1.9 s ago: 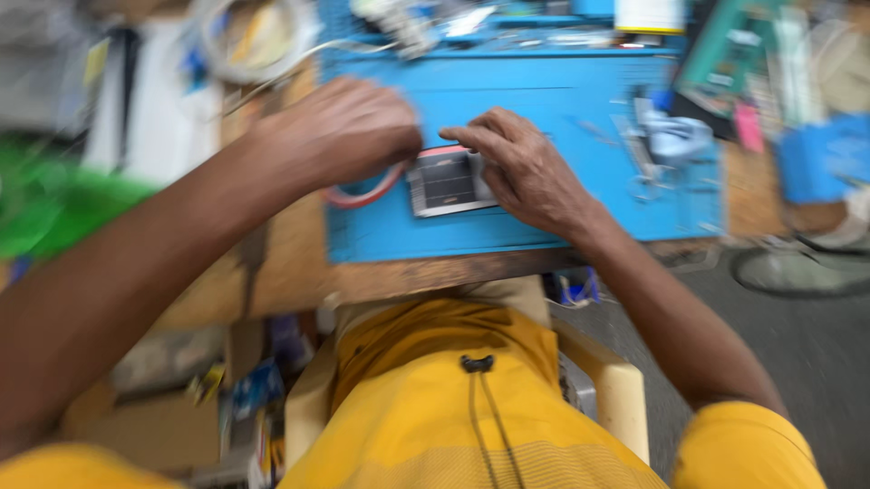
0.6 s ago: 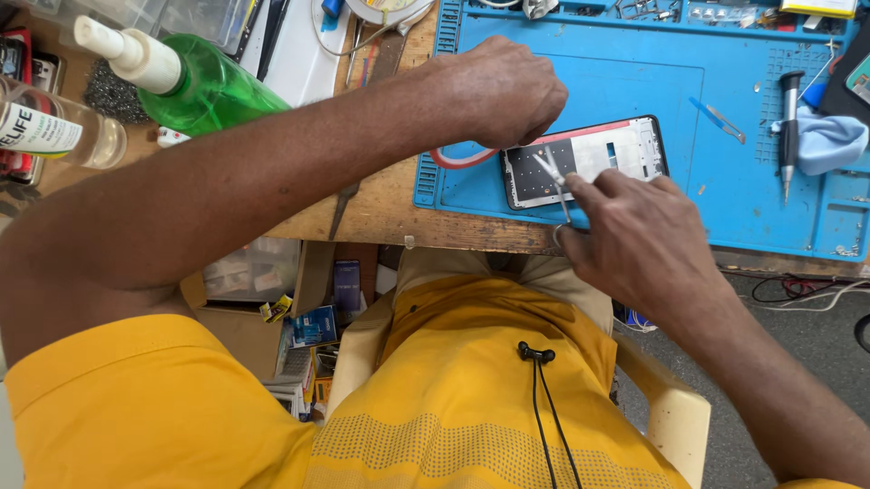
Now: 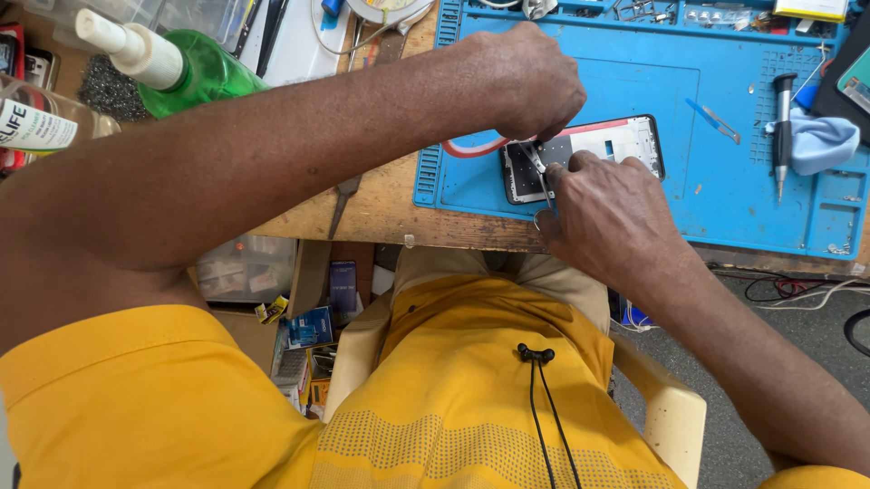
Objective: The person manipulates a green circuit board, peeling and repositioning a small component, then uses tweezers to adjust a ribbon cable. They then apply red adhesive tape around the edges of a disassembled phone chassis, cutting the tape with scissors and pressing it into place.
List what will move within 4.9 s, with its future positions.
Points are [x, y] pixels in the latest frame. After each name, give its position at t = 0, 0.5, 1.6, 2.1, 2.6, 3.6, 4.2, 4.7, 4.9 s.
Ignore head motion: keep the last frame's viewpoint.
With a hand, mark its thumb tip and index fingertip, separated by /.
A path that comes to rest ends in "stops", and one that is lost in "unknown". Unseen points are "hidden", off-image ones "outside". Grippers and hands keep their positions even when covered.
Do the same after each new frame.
red adhesive tape roll: [476, 134] [476, 135] [478, 137] [464, 140] [405, 121] [416, 155] [464, 166] [559, 185] hidden
small steel scissors: [544, 182] [531, 178] [530, 177] [520, 188] [514, 185] [732, 155] [747, 123] stops
left hand: [523, 123]/[539, 137] [526, 131]/[544, 116] [526, 135]/[543, 120] [509, 119]/[537, 130] [453, 70]/[487, 46] [437, 120]/[447, 92] [476, 147]/[487, 118] [544, 183]/[569, 163] [527, 187]/[558, 173]
right hand: [554, 221]/[570, 189] [548, 212]/[566, 188] [536, 213]/[559, 183] [535, 223]/[547, 182] [530, 227]/[533, 161] [729, 188]/[747, 141] [616, 199]/[631, 95] [590, 176]/[577, 170] [592, 178]/[576, 183]

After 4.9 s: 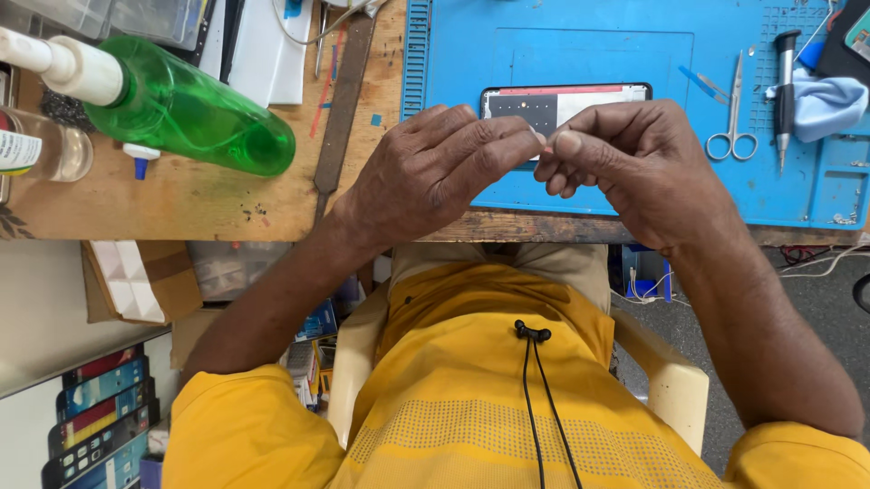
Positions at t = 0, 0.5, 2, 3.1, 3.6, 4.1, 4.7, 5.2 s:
red adhesive tape roll: hidden hidden [428, 173] [426, 179] [419, 187] [424, 184] [437, 181] [429, 195]
left hand: [499, 155]/[525, 137] [472, 137]/[486, 122] [484, 137]/[460, 148] [484, 136]/[467, 143] [466, 152]/[462, 151] [475, 146]/[452, 159] [478, 148]/[476, 156] [464, 163]/[461, 165]
right hand: [564, 141]/[550, 148] [597, 126]/[596, 123] [624, 162]/[640, 156] [607, 167]/[630, 144] [613, 162]/[627, 148] [608, 167]/[626, 150] [520, 163]/[539, 156] [643, 114]/[647, 99]

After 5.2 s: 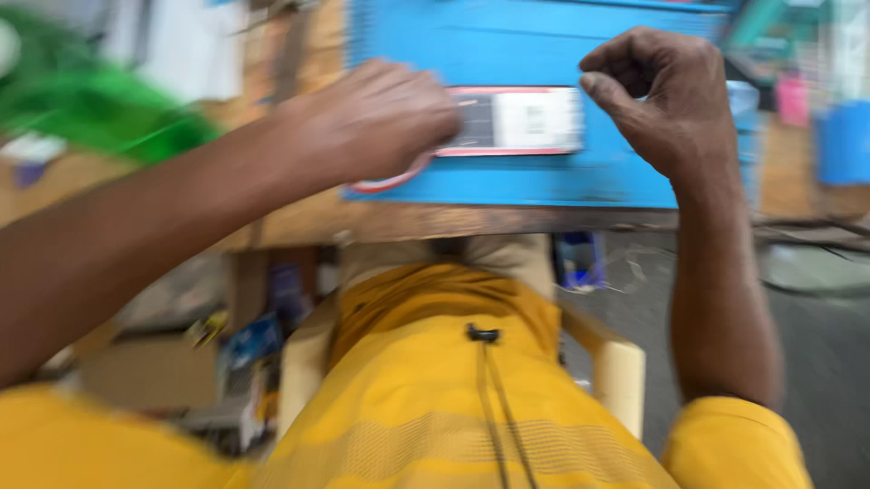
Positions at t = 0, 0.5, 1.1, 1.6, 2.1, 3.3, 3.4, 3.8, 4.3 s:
red adhesive tape roll: [389, 173] [413, 159] [433, 161] [442, 157] hidden [435, 164] stops
disassembled phone chassis: [503, 121] [513, 124] [507, 146] stops
small steel scissors: [648, 57] [648, 57] [634, 176] [628, 183] [622, 184] [471, 217] [464, 214] stops
left hand: [424, 138]/[420, 141] [471, 127]/[452, 139] [470, 145]/[454, 155] [459, 145]/[458, 157] [462, 167]/[460, 182] [454, 156]/[459, 155] [459, 157]/[466, 154] [449, 158]/[466, 147] [451, 159]/[467, 145]
right hand: [586, 90]/[589, 77] [652, 144]/[654, 117] [658, 204]/[663, 152] [654, 212]/[652, 169] [663, 192]/[634, 166] [478, 264]/[501, 229] [469, 259]/[495, 230] [460, 252]/[490, 233] [469, 247]/[482, 225]

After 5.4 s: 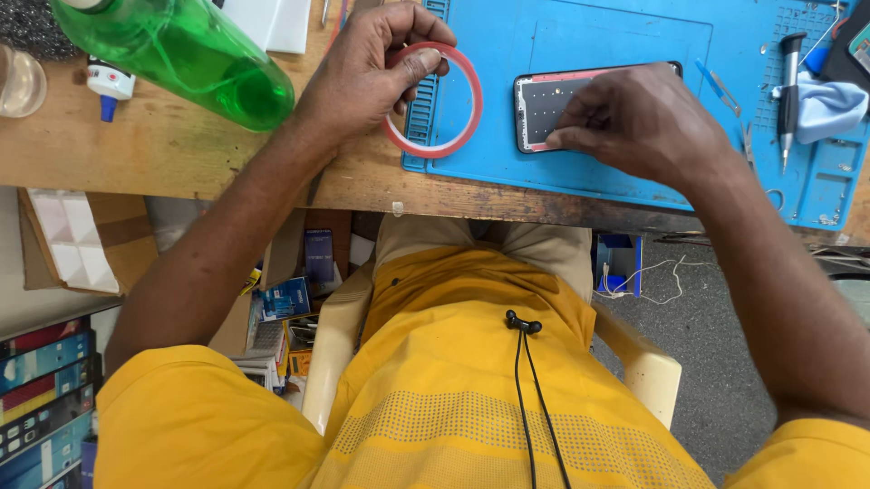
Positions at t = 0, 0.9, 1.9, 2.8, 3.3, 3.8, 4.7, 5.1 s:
red adhesive tape roll: [431, 99] [472, 84] [495, 81] [486, 66] [481, 90] [477, 108] [466, 106] [455, 112]
left hand: [437, 60]/[444, 46] [465, 79]/[463, 60] [490, 88]/[481, 73] [505, 105]/[519, 96] [523, 67]/[560, 35] [519, 63]/[526, 75] [508, 51]/[529, 66] [495, 53]/[510, 67]
right hand: [561, 145]/[570, 129] [561, 108]/[570, 58] [588, 112]/[597, 79] [561, 94]/[551, 86] [610, 24]/[613, 27] [597, 41]/[604, 42] [590, 33]/[600, 39] [585, 38]/[597, 43]

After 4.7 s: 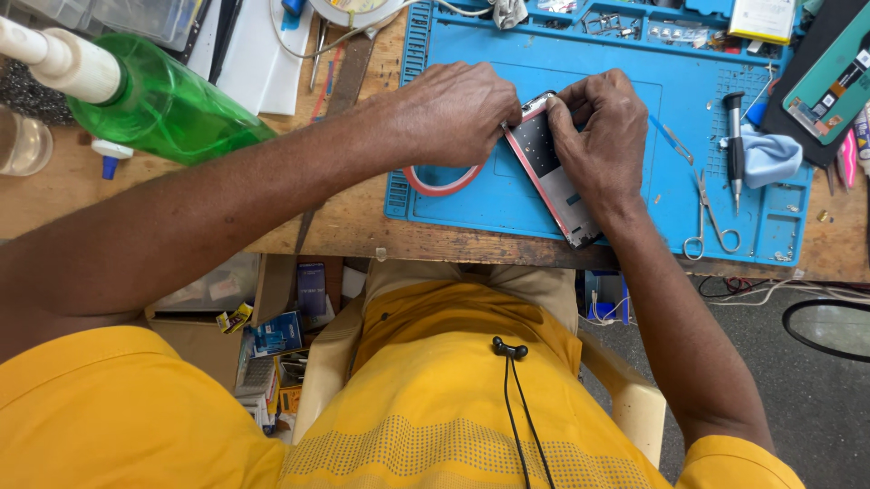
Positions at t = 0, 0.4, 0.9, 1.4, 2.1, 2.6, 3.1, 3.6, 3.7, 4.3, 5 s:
red adhesive tape roll: [443, 166] [433, 170] [432, 184] [430, 184] [428, 186] [430, 191] [433, 187] [437, 178] [439, 178] [440, 171] [446, 147]
left hand: [479, 118]/[500, 129] [467, 119]/[482, 130] [475, 134]/[471, 138] [477, 134]/[471, 138] [473, 138]/[467, 142] [475, 149]/[466, 151] [477, 146]/[470, 149] [478, 133]/[494, 132] [476, 136]/[494, 135] [479, 139]/[500, 140] [499, 110]/[502, 114]
right hand: [552, 101]/[562, 105] [548, 104]/[560, 109] [547, 106]/[559, 111] [547, 106]/[559, 113] [546, 107]/[558, 113] [574, 103]/[574, 99] [559, 142]/[537, 127] [548, 155]/[521, 139] [547, 161]/[520, 144] [688, 250]/[694, 228] [722, 262]/[734, 219]

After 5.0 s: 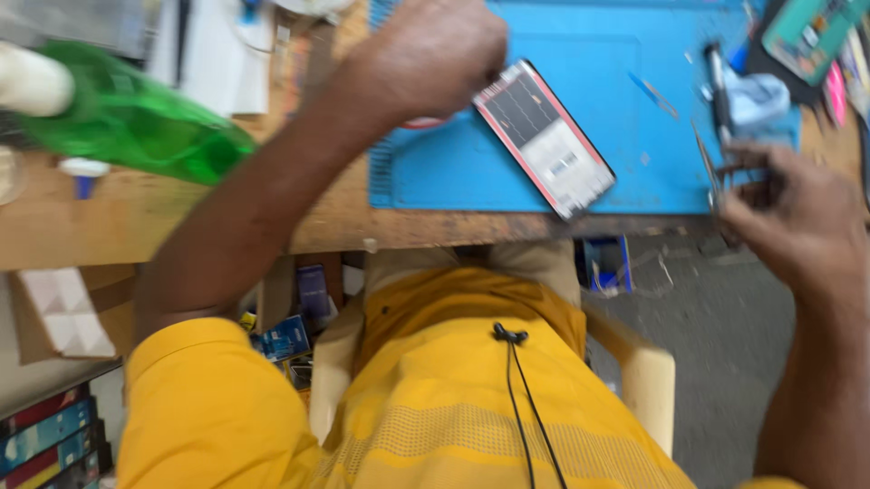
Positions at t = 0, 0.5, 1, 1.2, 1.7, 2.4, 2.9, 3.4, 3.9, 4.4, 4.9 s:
red adhesive tape roll: [427, 117] [440, 100] [433, 103] [434, 102] [446, 91] [451, 94] [452, 97] [448, 99] stops
small steel scissors: [711, 170] [746, 170] [647, 246] [568, 350] [618, 283] [517, 116] [509, 119] [508, 121] [508, 125] [508, 139] [512, 127]
left hand: [476, 70]/[480, 75] [491, 49]/[488, 67] [483, 52]/[479, 70] [480, 49]/[479, 66] [490, 54]/[490, 66] [499, 33]/[493, 48] [499, 36]/[498, 43] [499, 35]/[500, 42] [494, 40]/[497, 40] [474, 58]/[484, 60] [483, 51]/[490, 52]
right hand: [720, 202]/[727, 156] [731, 194]/[753, 148] [635, 248]/[619, 216] [576, 362]/[545, 329] [596, 309]/[596, 265] [522, 164]/[535, 140] [516, 159]/[527, 144] [511, 162]/[525, 154] [513, 166]/[520, 158] [509, 198]/[539, 172] [511, 190]/[552, 158]

